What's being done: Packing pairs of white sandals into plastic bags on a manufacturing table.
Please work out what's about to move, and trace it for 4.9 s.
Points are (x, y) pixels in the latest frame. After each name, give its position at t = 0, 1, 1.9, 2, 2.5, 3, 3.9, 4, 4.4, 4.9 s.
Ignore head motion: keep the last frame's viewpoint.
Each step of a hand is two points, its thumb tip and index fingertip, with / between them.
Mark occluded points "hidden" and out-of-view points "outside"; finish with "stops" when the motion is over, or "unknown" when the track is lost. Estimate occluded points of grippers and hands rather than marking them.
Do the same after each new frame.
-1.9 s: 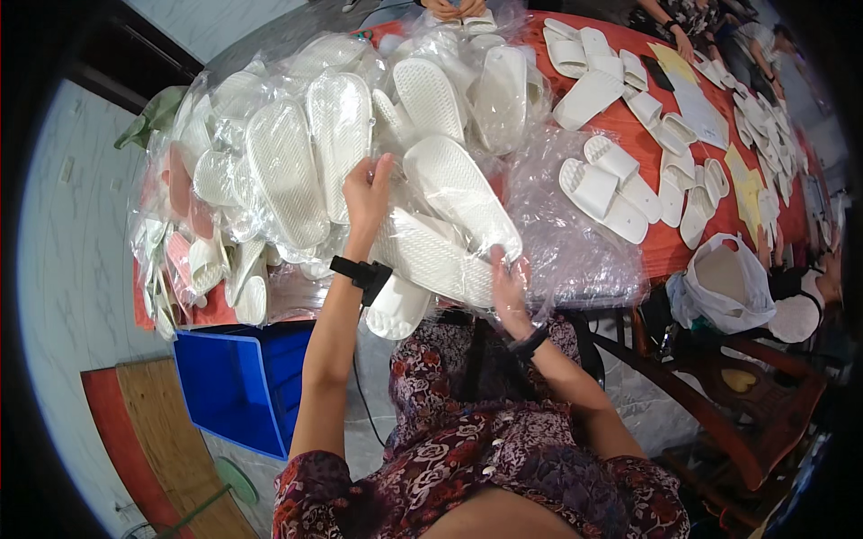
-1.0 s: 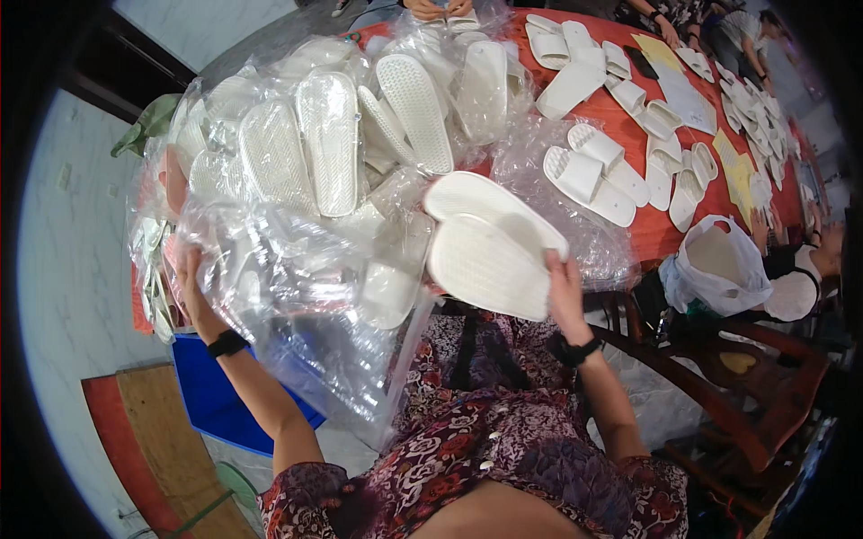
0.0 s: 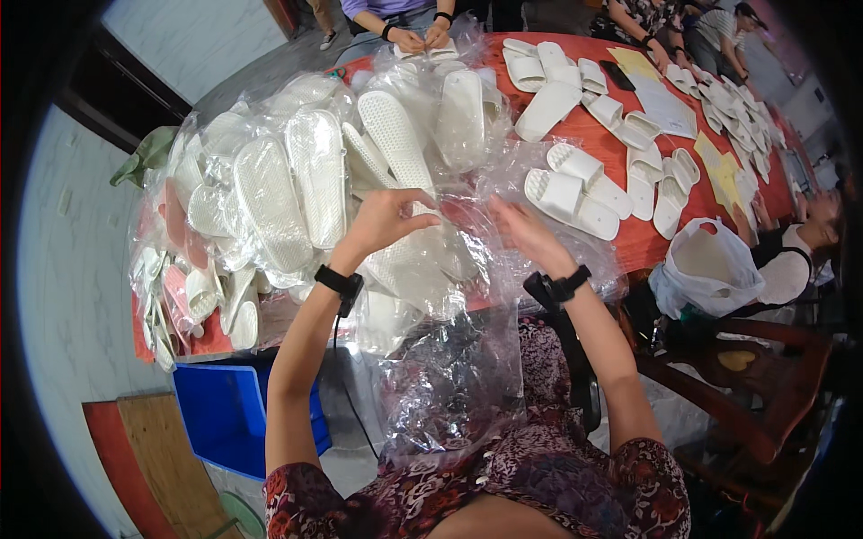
clear plastic bag: (449, 323) (458, 310) (456, 302) (458, 301) (485, 297) (488, 286) (514, 281) (517, 278) (541, 253) (548, 236)
left hand: (434, 223)/(425, 208) (408, 191)/(399, 191) (370, 186)/(375, 187) (371, 185)/(375, 184) (396, 189)/(395, 192) (406, 213)/(405, 209) (441, 260)/(437, 254) (446, 262)/(442, 254) (486, 230)/(462, 189) (529, 258)/(525, 215)
right hand: (492, 199)/(480, 213) (524, 233)/(523, 245) (535, 246)/(532, 258) (538, 256)/(533, 269) (563, 242)/(558, 252) (548, 233)/(550, 222) (575, 214)/(571, 228) (577, 213)/(572, 226) (585, 182)/(582, 195) (584, 175)/(577, 189)

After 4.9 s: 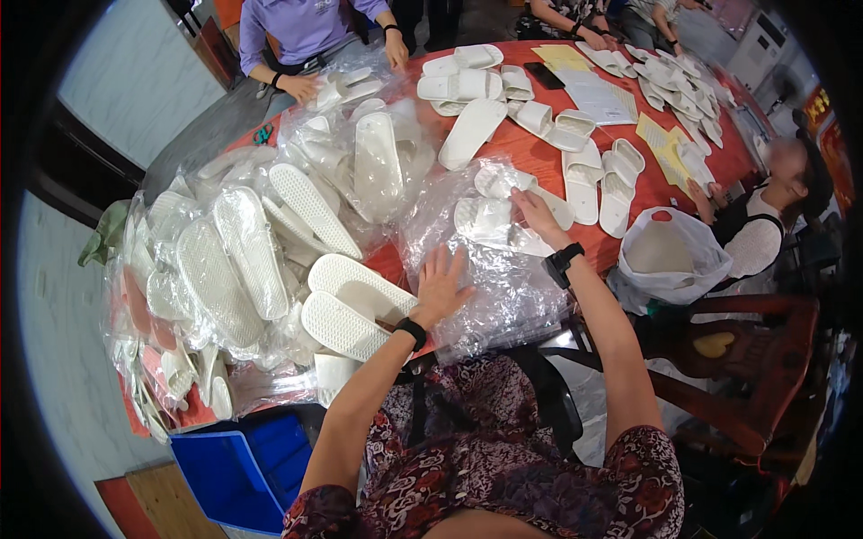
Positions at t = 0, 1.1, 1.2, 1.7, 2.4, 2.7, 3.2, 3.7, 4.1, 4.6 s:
pair of white sandals: (359, 309) (359, 309) (359, 309) (359, 309) (359, 309) (359, 309) (351, 315) (370, 308) (398, 313) (402, 318)
pair of white sandals: (512, 212) (515, 209) (533, 197) (542, 182) (504, 216) (513, 216) stops
left hand: (473, 289)/(461, 247) (469, 290)/(461, 244) (469, 289)/(463, 244) (475, 282)/(469, 239) (415, 315)/(410, 288) (346, 344)/(308, 335) (375, 321)/(313, 326) (377, 320)/(393, 305) (368, 317)/(394, 302) (396, 330)/(394, 311)
right hand: (516, 192)/(513, 207) (517, 206)/(526, 206) (533, 194)/(542, 196) (558, 181)/(563, 185) (518, 225)/(520, 217) (423, 296)/(424, 277) (390, 313)/(393, 298) (404, 356)/(396, 339) (412, 353)/(403, 337) (439, 304)/(436, 288)

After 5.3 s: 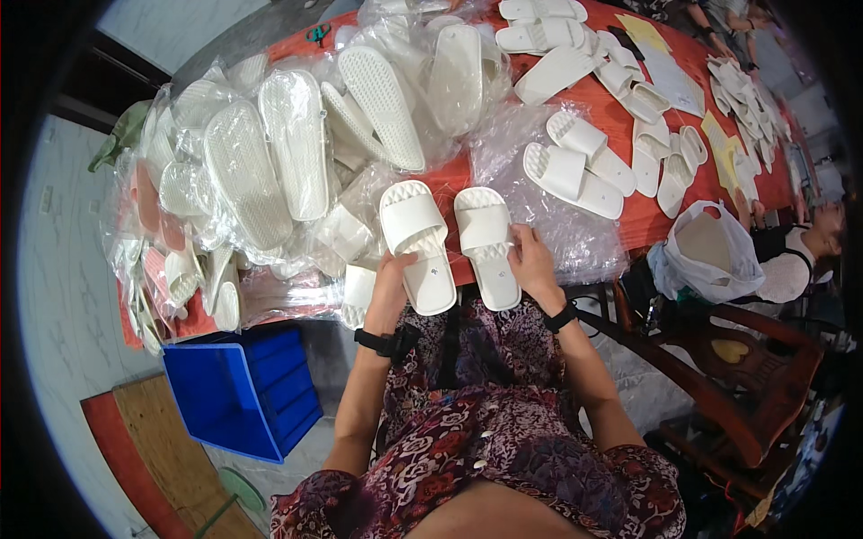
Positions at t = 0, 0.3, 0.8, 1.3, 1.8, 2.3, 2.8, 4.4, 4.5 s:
left hand: (415, 254)/(417, 237) (415, 259)/(418, 242) (420, 260)/(419, 242) (435, 235)/(410, 202) (455, 196)/(454, 194) (457, 197)/(455, 195) (460, 199)/(459, 195) stops
right hand: (515, 247)/(517, 227) (503, 207)/(497, 198) (469, 186)/(470, 188) (482, 185)/(483, 183) (474, 195)/(475, 192) (475, 197)/(477, 194) (474, 200)/(476, 195) (480, 202)/(482, 194) (492, 202)/(494, 193)

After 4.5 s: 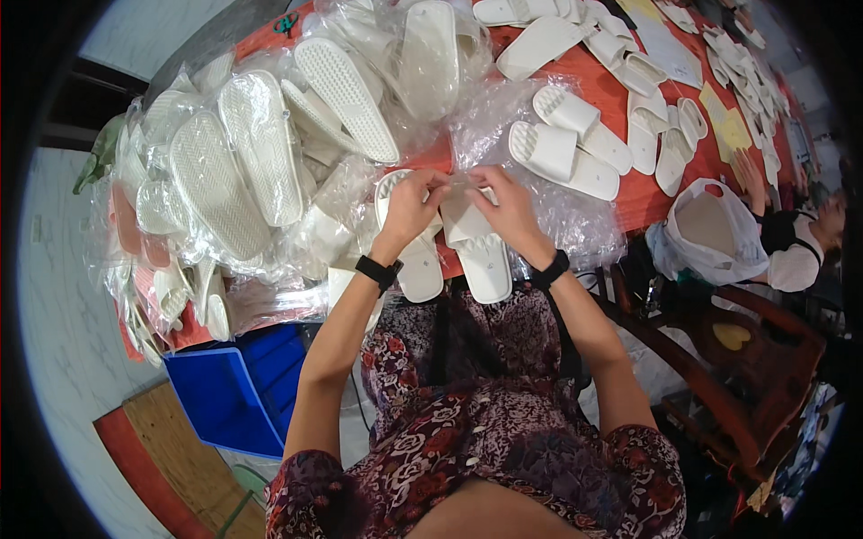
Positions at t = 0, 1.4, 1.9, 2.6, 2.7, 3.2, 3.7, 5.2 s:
pair of white sandals: (444, 237) (443, 236) (443, 235) (443, 236) (442, 235) (452, 222) (601, 151) hidden
bagged pair of white sandals: (340, 245) (340, 245) (340, 245) (340, 245) (340, 245) (340, 245) (340, 245) (351, 262)
left hand: (444, 191)/(444, 180) (436, 265)/(441, 256) (452, 270)/(455, 267) (405, 239)/(391, 197) (397, 238)/(391, 199) (390, 233)/(398, 199) (486, 240)/(485, 208) (310, 274)/(317, 267)
right hand: (476, 189)/(478, 180) (460, 269)/(464, 265) (466, 276)/(470, 272) (450, 244)/(451, 239) (448, 241)/(448, 239) (444, 221)/(455, 209) (606, 145)/(606, 142) (400, 199)/(400, 192)

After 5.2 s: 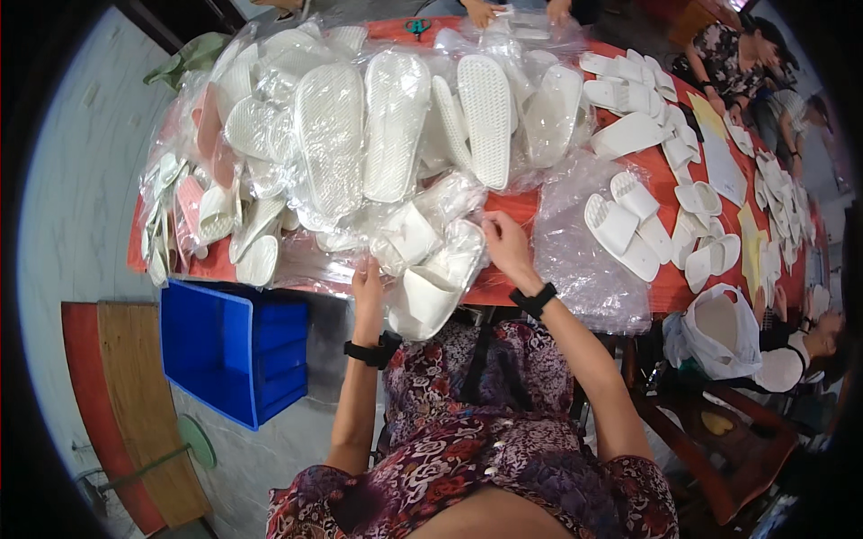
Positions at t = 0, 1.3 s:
bagged pair of white sandals: (426, 259) (488, 225)
left hand: (372, 258)/(378, 254) (470, 151)/(492, 145)
right hand: (485, 222)/(485, 216) (503, 281)/(501, 274)

